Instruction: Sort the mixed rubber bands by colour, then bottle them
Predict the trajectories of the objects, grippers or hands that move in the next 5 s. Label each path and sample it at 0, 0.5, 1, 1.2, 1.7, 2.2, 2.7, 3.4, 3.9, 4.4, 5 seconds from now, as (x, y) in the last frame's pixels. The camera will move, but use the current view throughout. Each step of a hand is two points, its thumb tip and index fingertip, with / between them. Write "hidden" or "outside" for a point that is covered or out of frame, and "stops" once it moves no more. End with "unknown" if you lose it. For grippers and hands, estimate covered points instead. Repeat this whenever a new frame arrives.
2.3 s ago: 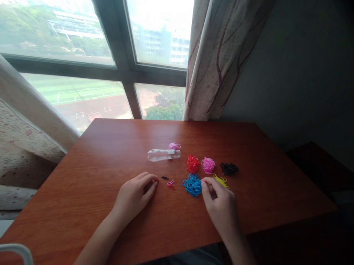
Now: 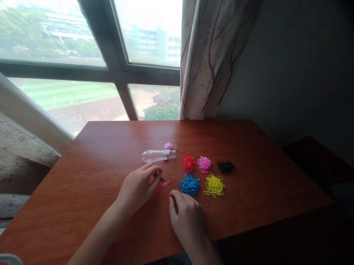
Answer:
pink rubber band: (165, 183) (165, 185) (171, 187) (199, 172) hidden hidden hidden hidden hidden hidden hidden
black rubber band: (161, 179) (161, 179) (161, 179) (161, 179) (161, 179) (161, 179) (162, 181) (171, 196) (207, 178) (234, 164) hidden
left hand: (160, 175)/(162, 175) (152, 182)/(156, 184) (153, 182)/(155, 185) (153, 182)/(156, 185) (153, 182)/(155, 185) (154, 182)/(156, 178) (156, 182)/(157, 184) (163, 195)/(170, 198) (166, 194)/(169, 196) (167, 195)/(170, 195) (167, 192)/(168, 198)
right hand: (175, 198)/(169, 198) (173, 191)/(169, 181) (178, 186)/(176, 190) (203, 174)/(202, 176) (213, 162)/(211, 164) (197, 177)/(194, 179) (172, 204)/(167, 211) (177, 197)/(171, 200) (198, 193)/(195, 195) (236, 164)/(235, 165) (244, 167)/(238, 173)

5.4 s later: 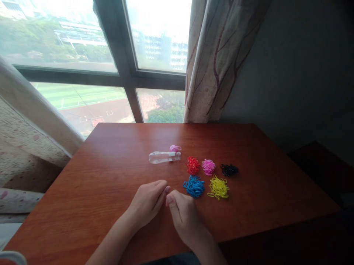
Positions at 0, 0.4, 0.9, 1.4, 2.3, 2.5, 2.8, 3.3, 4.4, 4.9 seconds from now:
clear plastic bottle: (165, 157) (165, 157) (165, 157) (165, 157) (167, 160) (165, 162) (164, 173) (164, 178) stops
left hand: (167, 188)/(162, 200) (166, 188)/(161, 198) (166, 186)/(161, 195) (166, 186)/(162, 195) (164, 165)/(168, 156) (163, 167)/(165, 157) (163, 180)/(164, 167) (163, 186)/(162, 174) stops
right hand: (172, 196)/(170, 209) (167, 198)/(166, 210) (168, 197)/(165, 208) (167, 198)/(165, 208) (167, 200)/(162, 207) (164, 203)/(161, 208) (164, 212)/(158, 215) (196, 198)/(194, 191) (185, 185)/(189, 179) (182, 180)/(188, 180)

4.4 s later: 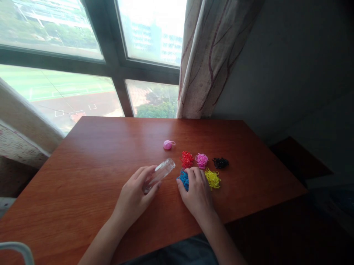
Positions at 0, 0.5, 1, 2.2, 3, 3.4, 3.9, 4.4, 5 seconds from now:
clear plastic bottle: (159, 174) (159, 175) (160, 175) (162, 176) (171, 182) stops
bunch of blue rubber bands: (185, 179) (183, 178) (183, 176) (195, 171) (194, 164) stops
left hand: (158, 181)/(158, 170) (157, 182)/(158, 170) (157, 183)/(159, 171) (159, 183)/(161, 172) (169, 189)/(173, 178) stops
right hand: (180, 179)/(184, 173) (177, 175)/(182, 174) (181, 175)/(181, 173) (190, 163)/(188, 172) (197, 149)/(196, 155) (198, 151)/(195, 156) stops

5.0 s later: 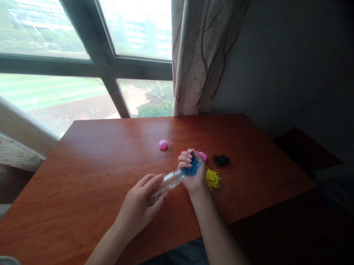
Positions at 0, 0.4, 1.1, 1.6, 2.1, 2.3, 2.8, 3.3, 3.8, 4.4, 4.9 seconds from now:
bunch of blue rubber bands: (191, 167) (191, 167) (188, 170) (189, 169) (188, 167) (188, 166) (187, 165) (188, 165) (187, 168) stops
left hand: (164, 191)/(167, 180) (164, 193)/(167, 181) (165, 194)/(169, 182) (166, 195)/(169, 183) (168, 193)/(170, 181) (170, 192)/(171, 180) (172, 192)/(172, 178) stops
right hand: (193, 151)/(193, 154) (193, 148)/(192, 153) (196, 147)/(191, 162) (199, 147)/(192, 160) (195, 147)/(192, 159) (193, 147)/(190, 157) (190, 148)/(188, 156) (194, 148)/(190, 154) (194, 149)/(192, 161) (185, 165)/(189, 154) (192, 151)/(187, 154)

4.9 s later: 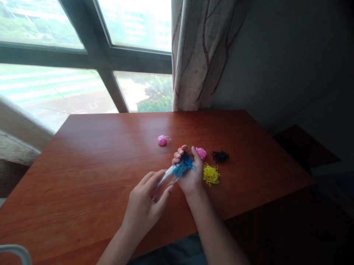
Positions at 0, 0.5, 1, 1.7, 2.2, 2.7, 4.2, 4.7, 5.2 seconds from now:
bunch of blue rubber bands: (183, 166) (183, 167) (182, 170) (178, 176) (179, 175) (178, 175) stops
left hand: (170, 186)/(171, 174) (167, 188)/(169, 176) (166, 192)/(168, 179) (165, 192)/(169, 180) (171, 191)/(173, 177) stops
right hand: (191, 147)/(186, 149) (194, 145)/(191, 147) (193, 145)/(190, 151) (186, 144)/(180, 150) (193, 142)/(185, 150) (190, 144)/(184, 153) (184, 159)/(187, 141) (198, 146)/(191, 139) (187, 158)/(192, 137)

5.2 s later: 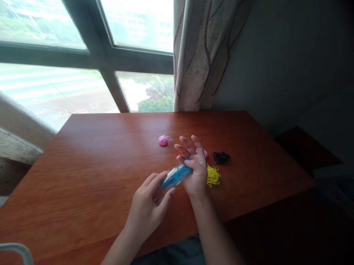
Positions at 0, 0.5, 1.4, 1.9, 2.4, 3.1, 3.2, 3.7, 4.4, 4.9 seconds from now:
clear plastic bottle: (172, 180) (171, 179) (171, 184) (170, 182) (164, 177) (162, 177) (162, 177) (167, 180) (171, 184) (170, 177)
bunch of blue rubber bands: (176, 176) (176, 176) (175, 182) (174, 179) (168, 173) (155, 186) (155, 185) (156, 188) (160, 193) (165, 183)
single blue rubber band: hidden hidden hidden (183, 198) (183, 198) hidden hidden hidden (190, 171) (174, 167)
left hand: (172, 189)/(173, 176) (172, 188)/(174, 175) (168, 195)/(173, 180) (171, 191)/(172, 177) (166, 188)/(165, 171) (164, 186)/(162, 171) (164, 186)/(162, 171) (167, 189)/(167, 174) (172, 191)/(175, 176) (174, 187)/(172, 170)
right hand: (188, 158)/(193, 137) (188, 164)/(192, 143) (199, 146)/(184, 148) (198, 145)/(187, 146) (189, 150)/(186, 148) (184, 197)/(182, 198) (182, 189)/(182, 190) (193, 156)/(194, 161) (203, 145)/(183, 150) (199, 146)/(186, 144)

